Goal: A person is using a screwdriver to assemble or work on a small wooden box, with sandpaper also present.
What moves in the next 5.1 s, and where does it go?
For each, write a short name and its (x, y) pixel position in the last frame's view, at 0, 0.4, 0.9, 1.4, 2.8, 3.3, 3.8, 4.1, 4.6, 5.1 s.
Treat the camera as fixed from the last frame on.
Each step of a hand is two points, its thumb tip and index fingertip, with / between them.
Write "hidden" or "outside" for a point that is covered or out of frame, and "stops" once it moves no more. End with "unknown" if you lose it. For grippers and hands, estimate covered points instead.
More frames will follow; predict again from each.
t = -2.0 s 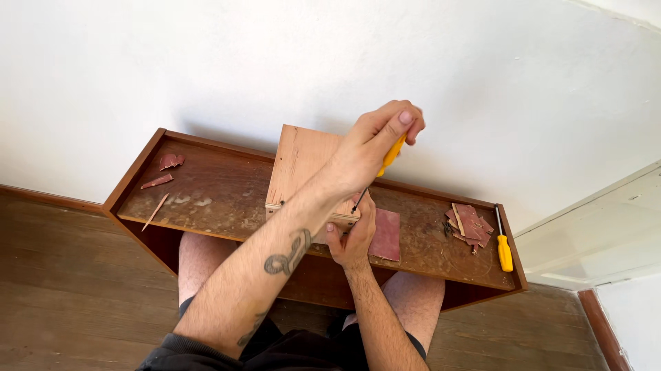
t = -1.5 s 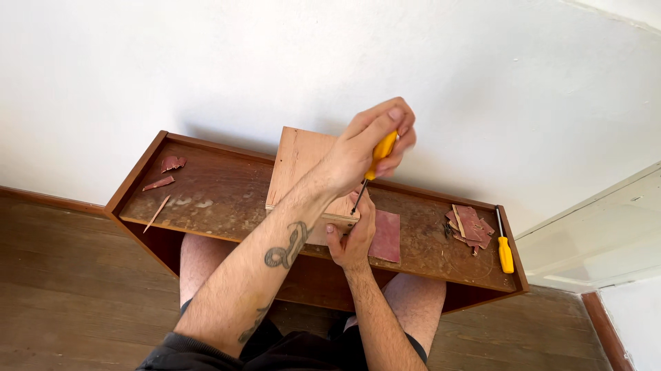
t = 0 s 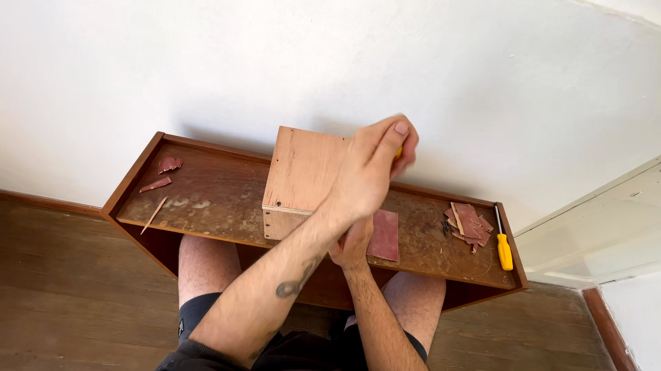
yellow-handled screwdriver: (397, 155) (381, 156) (389, 164) (376, 183) (382, 146) (384, 147) (377, 162) (390, 161) (398, 167) (404, 159)
left hand: (396, 112)/(410, 144) (399, 115)/(420, 142) (412, 128)/(418, 159) (403, 125)/(399, 180) (391, 110)/(404, 135) (393, 110)/(409, 138) (401, 117)/(404, 147) (395, 111)/(398, 147) (409, 114)/(419, 146) (396, 109)/(413, 140)

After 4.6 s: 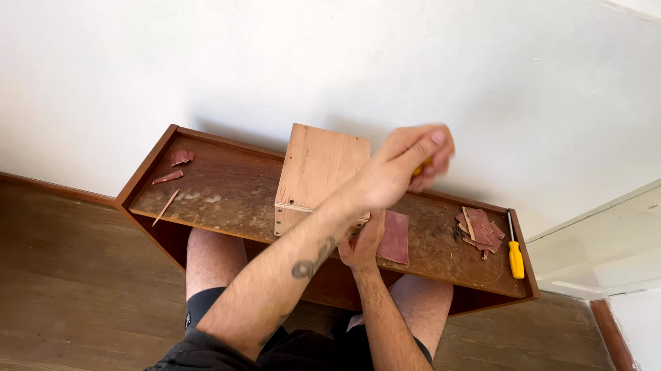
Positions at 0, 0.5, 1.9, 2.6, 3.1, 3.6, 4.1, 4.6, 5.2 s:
yellow-handled screwdriver: (417, 172) (425, 164) hidden (374, 178) (393, 223) (411, 269) (405, 241) (433, 193) (401, 181)
left hand: (431, 118)/(440, 151) (420, 112)/(435, 145) (460, 211)/(420, 227) (390, 114)/(383, 143) (394, 122)/(399, 161) (463, 364)/(438, 338) (342, 239)/(365, 238) (337, 222)/(350, 205) (333, 224)/(352, 205)
right hand: (339, 227)/(360, 202) (338, 225)/(362, 197) (341, 229)/(363, 203) (341, 223)/(365, 198) (343, 227)/(368, 197) (396, 240)/(389, 222) (421, 242)/(395, 254) (439, 187)/(428, 175) (410, 168)/(415, 140)

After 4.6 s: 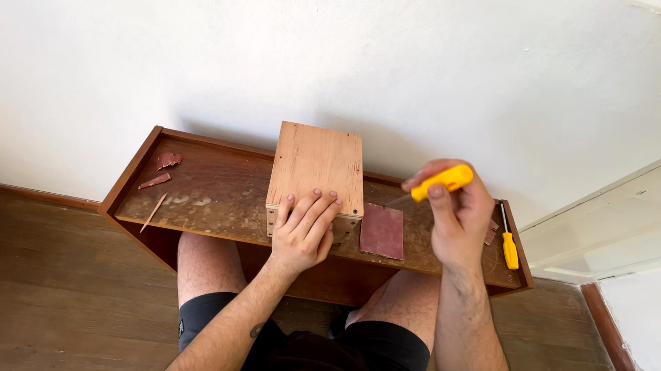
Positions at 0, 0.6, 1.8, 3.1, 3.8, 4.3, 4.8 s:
yellow-handled screwdriver: (423, 190) (391, 179) (396, 174) (387, 240) (441, 255) (467, 241) (466, 240)
small black screw: (355, 211) (354, 212) (355, 213) (265, 188) stops
left hand: (329, 221)/(341, 203) (325, 224)/(343, 203) (360, 227)/(342, 201) (293, 215)/(255, 163) (316, 274)/(322, 290) (315, 280)/(328, 272) (318, 285)/(331, 284)
right hand: (429, 184)/(419, 172) (400, 166)/(403, 136) (401, 166)/(387, 147) (361, 235)/(375, 209) (418, 242)/(418, 231) (452, 229)/(461, 232) (455, 231)/(457, 232)

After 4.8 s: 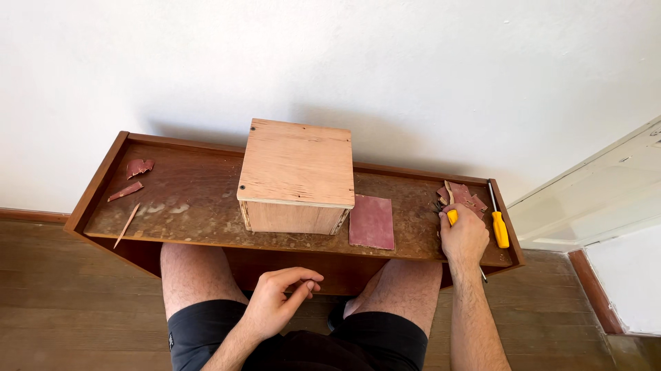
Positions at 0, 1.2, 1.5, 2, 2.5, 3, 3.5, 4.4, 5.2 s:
yellow-handled screwdriver: (455, 223) (360, 294) (351, 300) (343, 290) (335, 140) (318, 133) (314, 140) (302, 156) (295, 141)
small black screw: hidden hidden hidden hidden hidden (302, 189) (296, 197) (286, 205) (287, 197)
left hand: (309, 284)/(323, 280) (276, 186)/(293, 170) (281, 188)/(296, 191) (303, 187)/(313, 183) (302, 196)/(310, 163) (302, 197)/(311, 160) (280, 140)/(280, 100) (322, 126)/(322, 105) (303, 120)/(325, 106)
right hand: (444, 214)/(447, 215) (350, 275)/(341, 276) (335, 284)/(327, 289) (357, 272)/(332, 265) (347, 114)/(347, 79) (324, 104)/(319, 74) (299, 137)/(316, 93) (306, 213)/(315, 181) (304, 208)/(316, 177)

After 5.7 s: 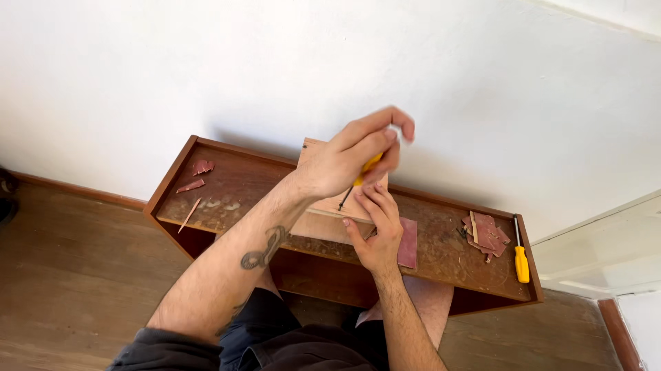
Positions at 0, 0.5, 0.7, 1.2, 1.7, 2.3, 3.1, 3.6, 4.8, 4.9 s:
yellow-handled screwdriver: (362, 176) (356, 165) (360, 131) (364, 159) (346, 180) (357, 173) (372, 164) (357, 181) (369, 178) (367, 180)
left hand: (392, 136)/(397, 153) (369, 123)/(374, 124) (371, 134)/(377, 138) (381, 134)/(394, 129) (363, 124)/(365, 147) (355, 115)/(369, 146) (395, 136)/(405, 135) (394, 138)/(400, 158) (414, 138)/(392, 168) (397, 115)/(401, 148)
right hand: (343, 217)/(356, 193) (372, 218)/(364, 201) (373, 214)/(365, 201) (367, 216)/(361, 200) (364, 219)/(360, 202) (370, 217)/(362, 200) stops

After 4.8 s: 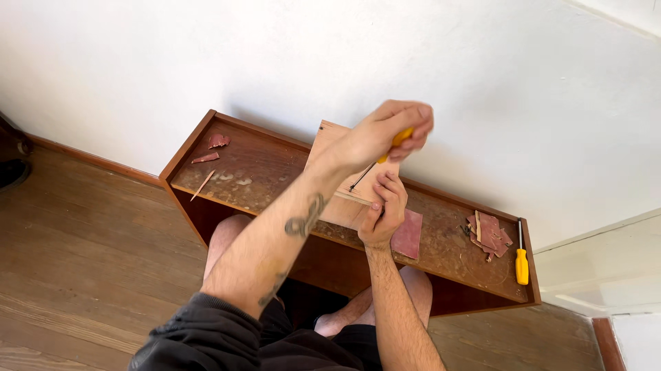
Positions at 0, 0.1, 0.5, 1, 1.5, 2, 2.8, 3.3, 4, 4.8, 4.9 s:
yellow-handled screwdriver: (384, 157) (382, 159) (373, 166) (358, 177) hidden hidden (378, 126) (385, 131) hidden hidden hidden
left hand: (432, 120)/(407, 148) (416, 98)/(417, 132) (420, 119)/(391, 145) (399, 91)/(403, 117) (379, 91)/(396, 114) (418, 122)/(434, 129) (378, 92)/(392, 119) (393, 101)/(405, 126) (398, 102)/(404, 134) (380, 91)/(391, 127) (370, 85)/(382, 122)

